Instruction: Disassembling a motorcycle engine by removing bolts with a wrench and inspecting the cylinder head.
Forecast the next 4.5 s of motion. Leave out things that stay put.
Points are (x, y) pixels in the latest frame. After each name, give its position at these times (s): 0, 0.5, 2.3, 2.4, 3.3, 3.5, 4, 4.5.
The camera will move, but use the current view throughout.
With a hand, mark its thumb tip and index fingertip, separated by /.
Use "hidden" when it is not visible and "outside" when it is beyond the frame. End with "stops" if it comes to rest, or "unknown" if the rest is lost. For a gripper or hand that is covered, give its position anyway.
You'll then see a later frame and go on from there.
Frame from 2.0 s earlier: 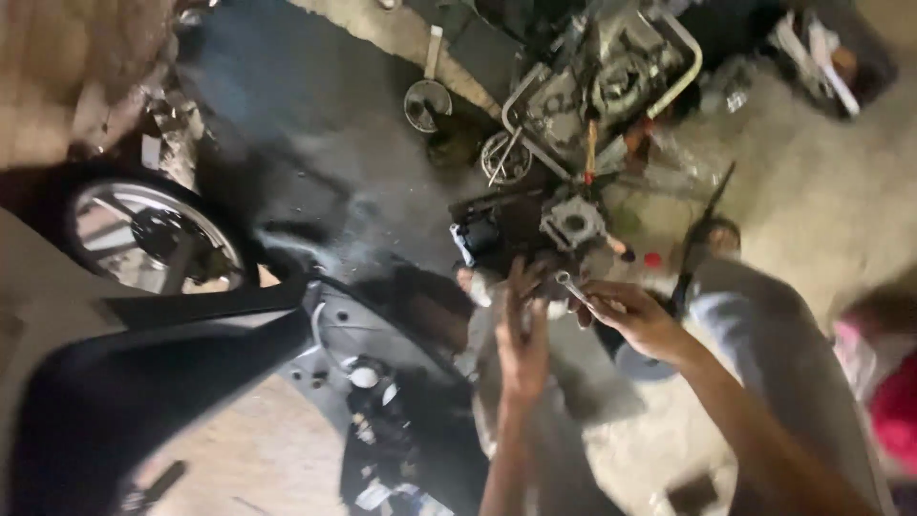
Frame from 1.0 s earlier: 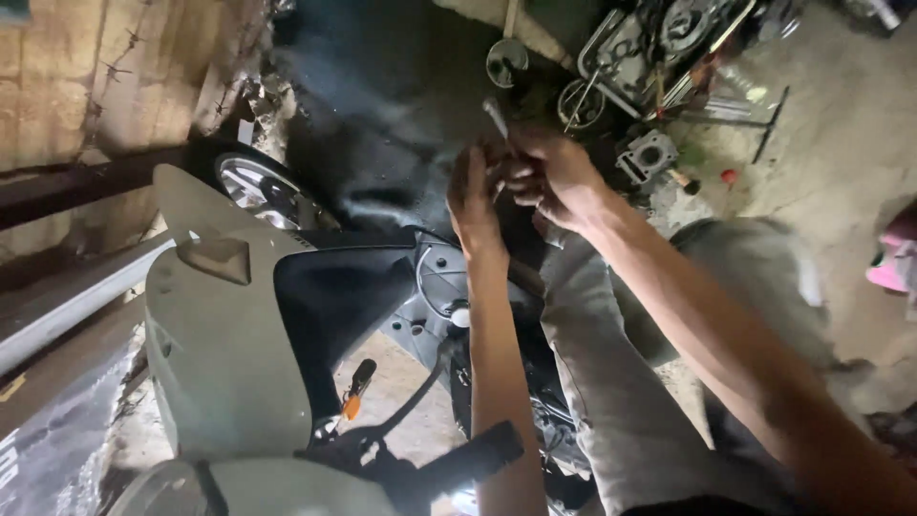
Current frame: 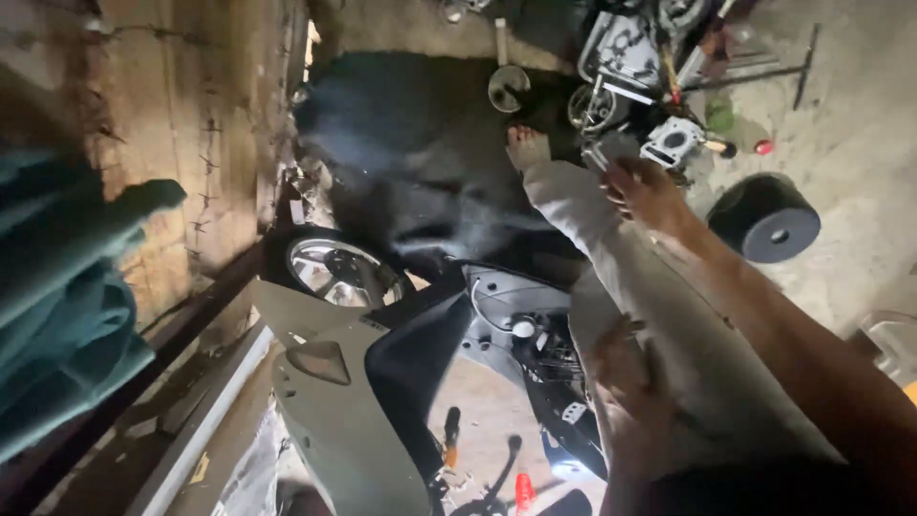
small silver ring wrench: (599, 158) (559, 100) outside outside outside outside outside outside
left hand: (651, 357)/(634, 328) (478, 288)/(452, 281) outside outside outside outside outside outside
right hand: (615, 176)/(607, 188) (573, 104)/(564, 124) outside outside outside outside outside outside

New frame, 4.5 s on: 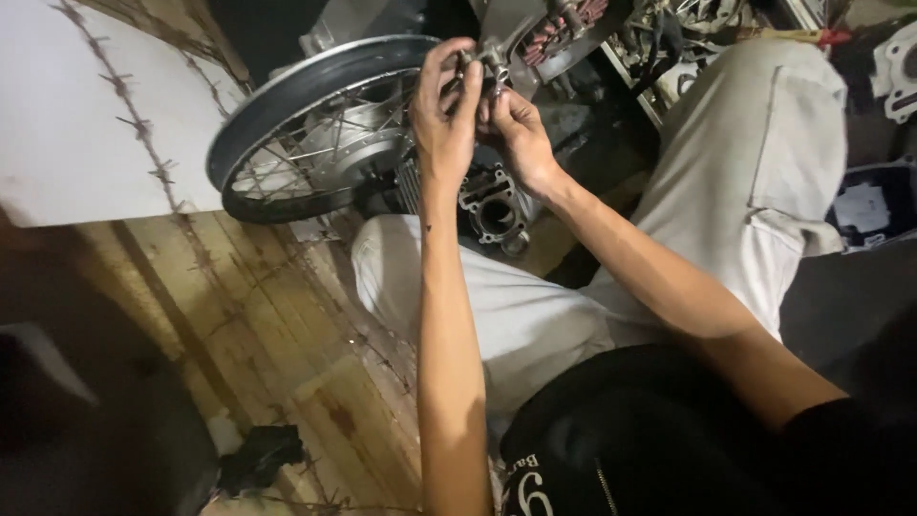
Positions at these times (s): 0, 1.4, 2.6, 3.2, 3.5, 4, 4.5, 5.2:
small silver ring wrench: (499, 89) (512, 81) (501, 79) (494, 91) (522, 100) (536, 66) (529, 75) (539, 69)
left hand: (482, 72)/(471, 47) (509, 82)/(496, 78) (502, 86)/(491, 87) (488, 98)/(485, 83) (503, 93)/(490, 87) (503, 92)/(514, 72) (499, 88)/(505, 81) (512, 90)/(506, 85)
right hand: (495, 96)/(490, 120) (512, 81)/(506, 101) (497, 91)/(489, 110) (495, 157)/(474, 142) (532, 115)/(527, 118) (567, 61)/(589, 52) (563, 79)/(565, 74) (554, 70)/(557, 69)

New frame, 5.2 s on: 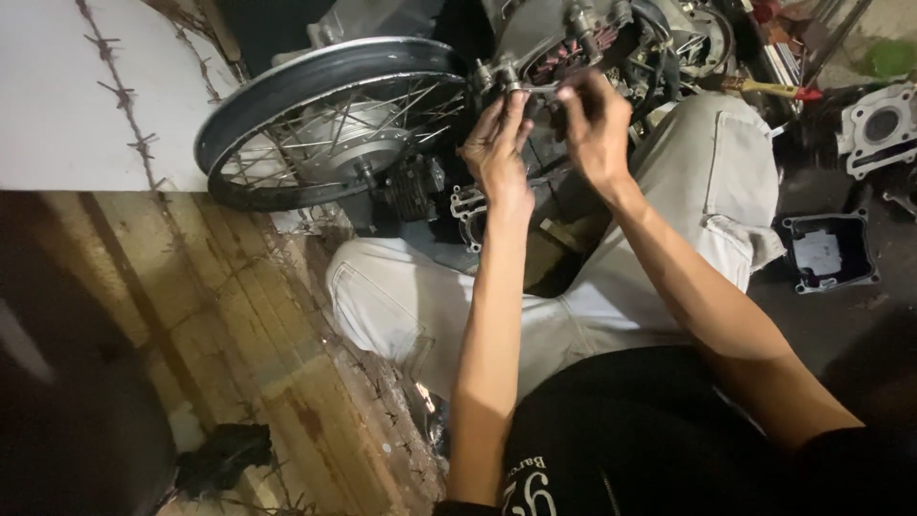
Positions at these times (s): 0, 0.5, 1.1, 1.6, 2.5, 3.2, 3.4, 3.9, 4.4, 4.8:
small silver ring wrench: (545, 89) (560, 77) (505, 165) (506, 231) (535, 233) (535, 232) (535, 227) (537, 231) (533, 233) (541, 231)
left hand: (517, 106)/(512, 101) (524, 101)/(539, 91) (495, 168)/(495, 158) (488, 207)/(489, 193) (534, 198)/(537, 194) (534, 195)/(538, 191) stops
right hand: (559, 92)/(562, 91) (588, 61)/(629, 27) (541, 158)/(547, 136) (505, 94)/(502, 99) (529, 78)/(503, 104) (520, 79)/(508, 102) (530, 73)/(502, 97) (521, 82)/(514, 100) (496, 81)/(488, 97) (542, 95)/(508, 124)

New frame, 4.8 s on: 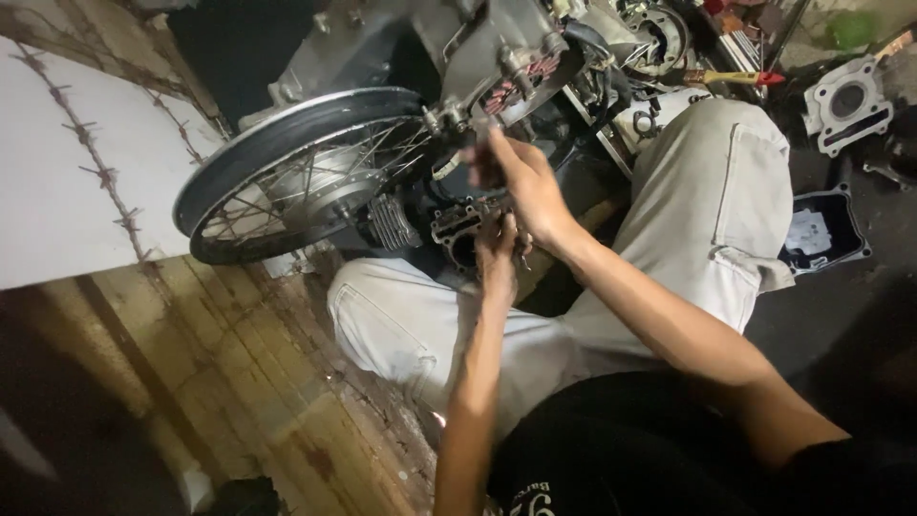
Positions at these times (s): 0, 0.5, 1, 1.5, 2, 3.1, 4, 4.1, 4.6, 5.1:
small silver ring wrench: (520, 254) (580, 108) (555, 83) (556, 88) (564, 79) (592, 46) (593, 32) (593, 30) (584, 37) (588, 41)
left hand: (508, 213)/(510, 212) (586, 104)/(569, 93) (556, 81)/(545, 77) (557, 91)/(550, 81) (562, 83)/(556, 74) (567, 76)/(583, 70) (566, 72)/(566, 68) (566, 71)/(567, 69) (579, 88)/(561, 89) (560, 79)/(490, 13)
right hand: (494, 134)/(466, 164) (578, 147)/(561, 150) (548, 112)/(537, 121) (547, 104)/(532, 102) (538, 107)/(532, 111) (638, 29)/(624, 25) unknown

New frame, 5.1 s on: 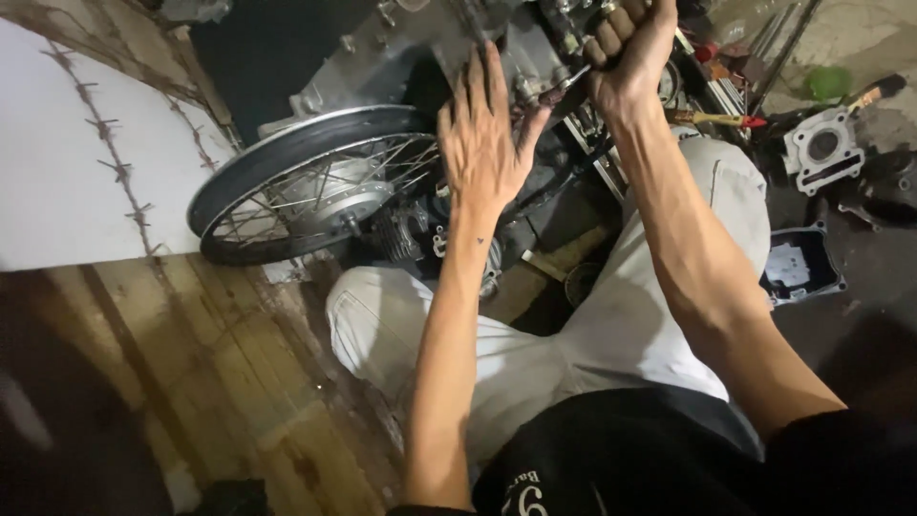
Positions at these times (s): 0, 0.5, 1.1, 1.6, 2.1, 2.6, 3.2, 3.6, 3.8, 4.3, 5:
small silver ring wrench: (577, 76) (562, 90) (582, 72) (629, 84) (613, 92) (600, 95) (606, 92) stops
left hand: (549, 108)/(487, 45) (558, 119)/(483, 53) (560, 124)/(483, 55) (558, 125)/(482, 51) (558, 126)/(483, 53) (554, 125)/(479, 54) (551, 126)/(475, 55) (545, 131)/(470, 56) (454, 132)/(434, 95) (475, 148)/(483, 145) (464, 153)/(478, 147)
right hand: outside/(652, 29) (580, 12)/(570, 40) (592, 24)/(573, 45) (634, 48)/(626, 65) (560, 88)/(559, 102) (557, 97)/(568, 80) (552, 98)/(561, 91) (559, 86)/(562, 87) (558, 92)/(569, 90) (565, 88)/(582, 82) (559, 88)/(581, 86)

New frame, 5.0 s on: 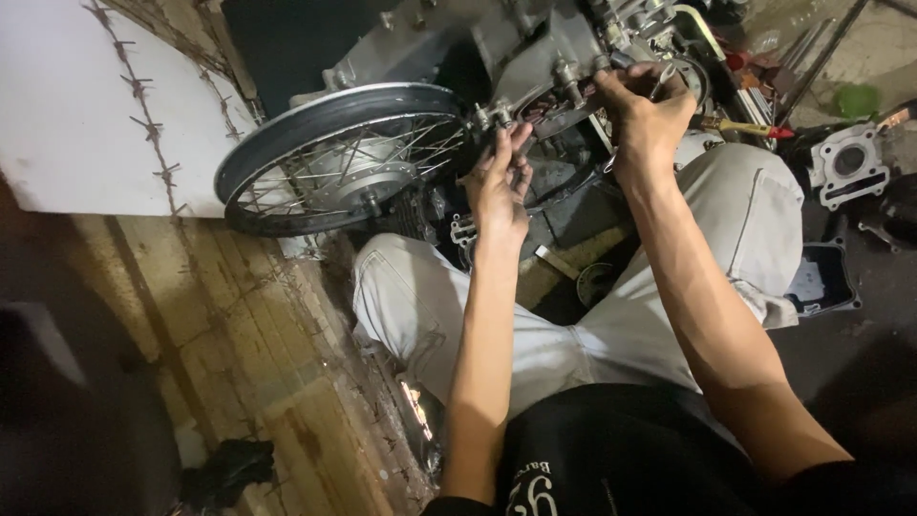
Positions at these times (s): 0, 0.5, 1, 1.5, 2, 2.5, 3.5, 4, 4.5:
small silver ring wrench: (661, 83) (594, 156) (548, 139) (550, 169) (534, 148) (528, 143) (549, 117) (534, 135) (537, 134)
left hand: (501, 135)/(514, 131) (509, 125)/(497, 131) (464, 174)/(487, 173) (531, 178)/(531, 173) (529, 136)/(513, 138) (520, 132)/(509, 134) (517, 136)/(525, 135) (521, 129)/(510, 129) (528, 127)/(513, 129)
right hand: (605, 75)/(628, 74) (551, 141)/(558, 146) (517, 126)/(510, 145) (583, 128)/(562, 146) (534, 163)/(530, 159) (524, 148)/(519, 149) (562, 119)/(575, 103) (533, 137)/(542, 144) (532, 144)/(536, 141)

